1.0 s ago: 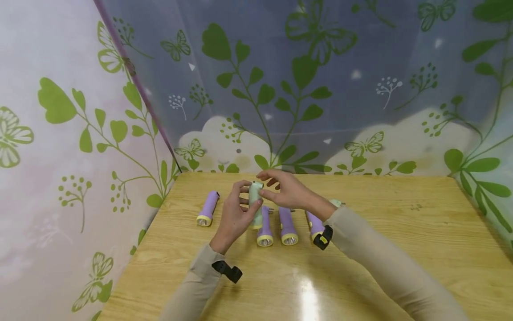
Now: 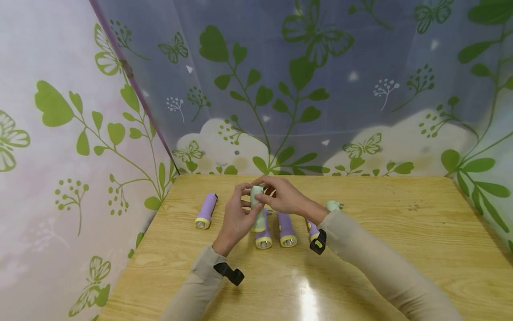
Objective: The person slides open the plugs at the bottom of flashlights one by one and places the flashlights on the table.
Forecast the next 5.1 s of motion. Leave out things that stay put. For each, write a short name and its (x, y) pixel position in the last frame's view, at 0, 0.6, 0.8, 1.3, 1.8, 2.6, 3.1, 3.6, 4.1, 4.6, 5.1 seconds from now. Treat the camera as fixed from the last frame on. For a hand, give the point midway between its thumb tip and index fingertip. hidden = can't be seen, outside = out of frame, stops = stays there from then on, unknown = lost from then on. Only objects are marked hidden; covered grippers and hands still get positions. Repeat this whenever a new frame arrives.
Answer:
mint green flashlight: (258, 208) (258, 209) (258, 209) (259, 209) (258, 207) (257, 207) (256, 205) (250, 200) (250, 199) (249, 205) (244, 210)
left hand: (259, 192) (260, 193) (259, 193) (260, 193) (258, 193) (258, 192) (257, 190) (251, 185) (252, 184) (250, 188) (246, 192)
right hand: (253, 190) (254, 192) (254, 192) (254, 193) (255, 192) (258, 192) (253, 183) (263, 187) (258, 211) (254, 218) (251, 224)

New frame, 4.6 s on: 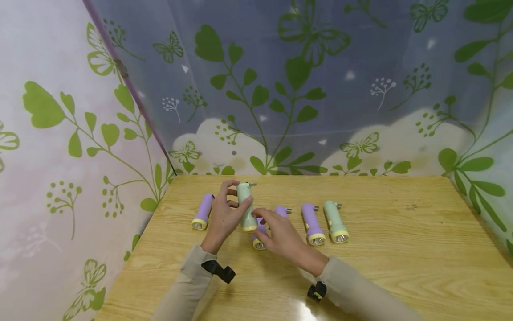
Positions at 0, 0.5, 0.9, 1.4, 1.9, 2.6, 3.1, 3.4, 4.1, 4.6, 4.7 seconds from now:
mint green flashlight: (246, 206) (242, 211) (239, 214) (236, 218) (236, 222) (234, 227) (234, 228) stops
left hand: (248, 189) (244, 193) (241, 196) (238, 199) (238, 204) (237, 208) (237, 210) (238, 210) stops
right hand: (252, 220) (248, 225) (246, 228) (244, 232) (243, 235) stops

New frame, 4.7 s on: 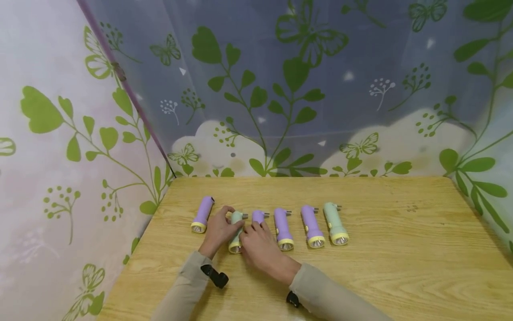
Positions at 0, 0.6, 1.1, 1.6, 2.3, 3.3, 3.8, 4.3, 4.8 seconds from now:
left hand: (240, 213) (240, 212) (239, 209) (234, 198) (217, 193) (209, 198) stops
right hand: (243, 239) (242, 236) (243, 229) (247, 214) (273, 203) (303, 201) (306, 200) (307, 198) (308, 196)

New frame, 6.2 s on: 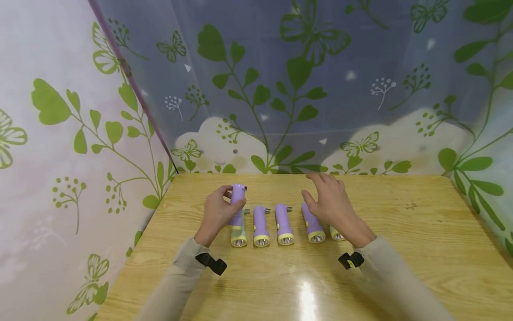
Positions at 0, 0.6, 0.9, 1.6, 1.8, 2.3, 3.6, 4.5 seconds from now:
purple flashlight: (237, 205) (250, 209) (255, 210) (263, 211) (264, 211) stops
left hand: (241, 193) (253, 194) (258, 195) (266, 197) stops
right hand: (302, 182) (294, 180) (287, 180) (273, 187) (271, 189) (268, 191) (267, 195) (266, 196)

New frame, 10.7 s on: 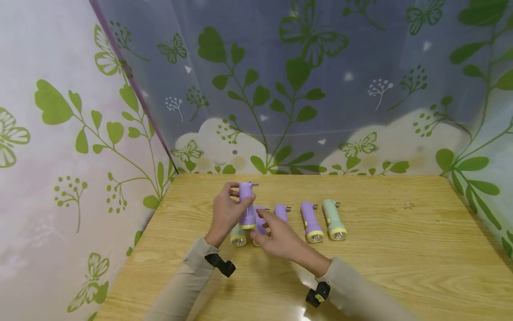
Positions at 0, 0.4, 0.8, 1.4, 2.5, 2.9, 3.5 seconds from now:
purple flashlight: (247, 205) (242, 205) (238, 204) (227, 207) (214, 214) (214, 216) (215, 218)
left hand: (249, 189) (244, 189) (240, 189) (230, 192) (218, 200) stops
right hand: (255, 217) (249, 222) (242, 224) (230, 225) (216, 229) stops

